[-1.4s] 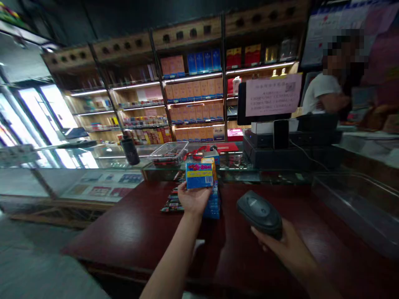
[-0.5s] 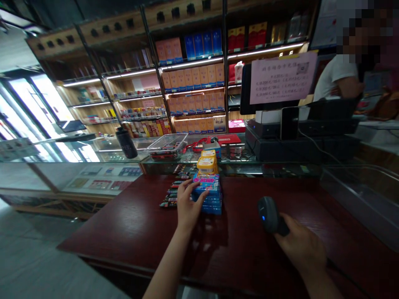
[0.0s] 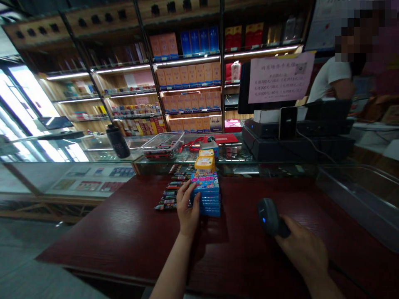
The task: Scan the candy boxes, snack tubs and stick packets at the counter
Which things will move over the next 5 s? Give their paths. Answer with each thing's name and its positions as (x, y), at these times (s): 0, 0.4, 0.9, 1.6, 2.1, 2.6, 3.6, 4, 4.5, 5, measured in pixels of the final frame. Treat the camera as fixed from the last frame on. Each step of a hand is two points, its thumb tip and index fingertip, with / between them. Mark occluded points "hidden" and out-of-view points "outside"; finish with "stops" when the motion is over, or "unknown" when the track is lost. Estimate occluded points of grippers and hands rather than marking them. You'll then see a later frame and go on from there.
black handheld barcode scanner: (271, 218) (272, 215) (269, 219) (270, 219) (269, 220) (279, 243) (288, 208) (290, 210) (289, 211) (290, 215)
blue candy box: (204, 181) (204, 181) (203, 182) (197, 190) (194, 200) (203, 216) (257, 210) (248, 193) (252, 177) (252, 182)
left hand: (199, 194)/(197, 184) (194, 199)/(186, 187) (195, 200)/(191, 186) (184, 200)/(184, 194) (206, 210)/(202, 207) (213, 224)/(206, 217) (245, 219)/(247, 215) (244, 198)/(242, 199) (248, 183)/(247, 180) (250, 195)/(255, 187)
right hand: (279, 227)/(278, 221) (278, 228)/(281, 219) (279, 229)/(277, 220) (279, 230)/(277, 219) (278, 229)/(276, 220) (274, 265)/(274, 255) (296, 220)/(297, 217) (298, 222)/(298, 217) (297, 220)/(296, 216) (294, 223)/(296, 222)

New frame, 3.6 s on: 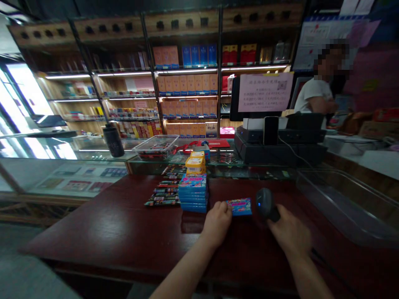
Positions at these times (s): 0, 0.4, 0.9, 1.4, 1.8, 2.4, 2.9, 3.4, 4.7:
black handheld barcode scanner: (266, 205) (268, 207) (268, 208) (268, 211) (267, 211) (262, 212) (211, 216) (205, 218) (262, 211)
blue candy box: (239, 207) (234, 193) (239, 179) (239, 183) (239, 183) (239, 183) (239, 183) (239, 183) hidden
blue candy box: (193, 181) (193, 181) (193, 181) (193, 181) (195, 182) (167, 184) (154, 188) (156, 188) (238, 179)
left hand: (228, 214)/(231, 211) (230, 198)/(228, 199) (236, 184)/(235, 182) (233, 192)/(237, 185) (204, 189)/(194, 183) (153, 194)/(163, 190) (139, 202)/(154, 189) (141, 201)/(155, 188) (242, 182)/(235, 177)
right hand: (272, 215)/(274, 213) (274, 217)/(275, 214) (273, 215)/(274, 213) (270, 218)/(274, 218) (270, 219)/(273, 218) (264, 223)/(267, 217) (200, 234)/(204, 221) (192, 234)/(195, 226) (271, 220)/(269, 218)

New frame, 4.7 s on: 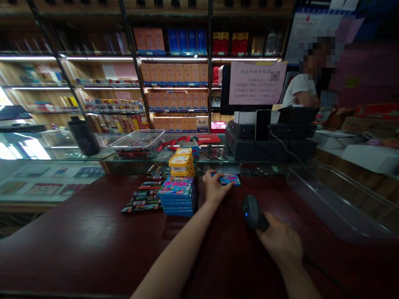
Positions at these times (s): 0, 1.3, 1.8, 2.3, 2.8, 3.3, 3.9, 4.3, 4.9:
black handheld barcode scanner: (253, 213) (253, 216) (253, 217) (244, 218) (213, 237) (246, 219) (251, 221) stops
blue candy box: (176, 186) (176, 186) (180, 191) (145, 190) (148, 190) (152, 188) (233, 176) (229, 175) (229, 174)
left hand: (232, 182)/(224, 177) (219, 195)/(223, 184) (181, 205)/(181, 195) (137, 203)/(138, 202) (139, 204)/(141, 201) (149, 201)/(146, 200) (225, 184)/(229, 178) (227, 185)/(228, 181) (221, 181)/(223, 178)
right hand: (262, 223)/(260, 221) (261, 224)/(260, 221) (259, 226)/(260, 221) (244, 231)/(246, 218) (197, 263)/(210, 266) (254, 231)/(252, 222) (261, 232)/(257, 223) stops

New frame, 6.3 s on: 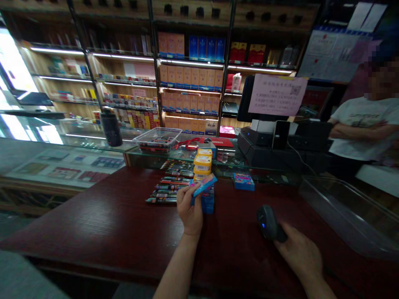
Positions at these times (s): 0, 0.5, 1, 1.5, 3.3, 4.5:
black handheld barcode scanner: (269, 223) (263, 224) (261, 222) (266, 220) (268, 221) (266, 224)
blue candy box: (204, 185) (200, 180) (201, 180) (221, 189) hidden (247, 177)
left hand: (199, 193)/(199, 188) (195, 187)/(193, 190) (197, 187)/(193, 189) (215, 196)/(214, 192) unknown
right hand: (279, 234)/(277, 226) (253, 237)/(257, 233) (256, 235)/(256, 226) (279, 231)/(273, 222) (280, 230)/(275, 226) (278, 234)/(272, 226)

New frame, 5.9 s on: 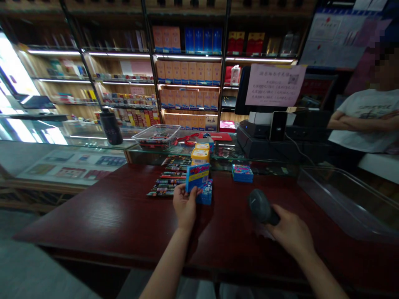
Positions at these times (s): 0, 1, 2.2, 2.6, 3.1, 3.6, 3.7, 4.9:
black handheld barcode scanner: (262, 208) (260, 211) (261, 215) (262, 214) (261, 216) (258, 211) stops
blue candy box: (198, 176) (245, 165) stops
blue candy box: (205, 186) (205, 186) (205, 186) (202, 185) (198, 182) (195, 179) (195, 179) (214, 170)
left hand: (196, 186)/(189, 187) (245, 172)/(247, 172) (230, 182)/(232, 175) (209, 196)/(204, 186) (191, 190)/(191, 186) (189, 187)/(185, 190) (190, 187)/(185, 190) (211, 181)/(206, 179)
right hand: (267, 220)/(265, 212) (272, 220)/(266, 216) (272, 222)/(269, 216) (271, 223)/(269, 218) (272, 224)/(269, 217) (252, 226)/(254, 221) (249, 226)/(253, 226) (269, 222)/(264, 213)

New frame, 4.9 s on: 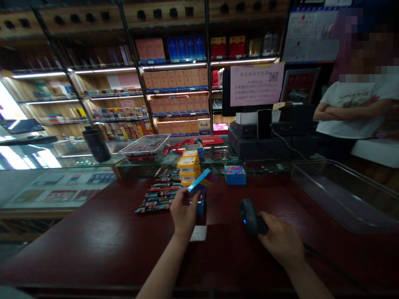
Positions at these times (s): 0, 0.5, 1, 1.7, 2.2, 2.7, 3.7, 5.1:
blue candy box: (199, 180) (238, 168) stops
blue candy box: (200, 195) (200, 195) (200, 195) (200, 195) (190, 196) (189, 197) (186, 189) (230, 170)
left hand: (198, 192)/(192, 190) (237, 173)/(238, 175) (227, 173)/(228, 173) (229, 182)/(230, 175) (204, 205)/(199, 193) (199, 206)/(201, 201) (180, 198)/(179, 199) (226, 177)/(227, 175)
right hand: (264, 228)/(258, 218) (263, 225)/(258, 221) (264, 224)/(257, 221) (264, 226)/(258, 220) (263, 228)/(260, 220) (263, 228)/(261, 220) (239, 239)/(247, 240) (262, 226)/(258, 221)

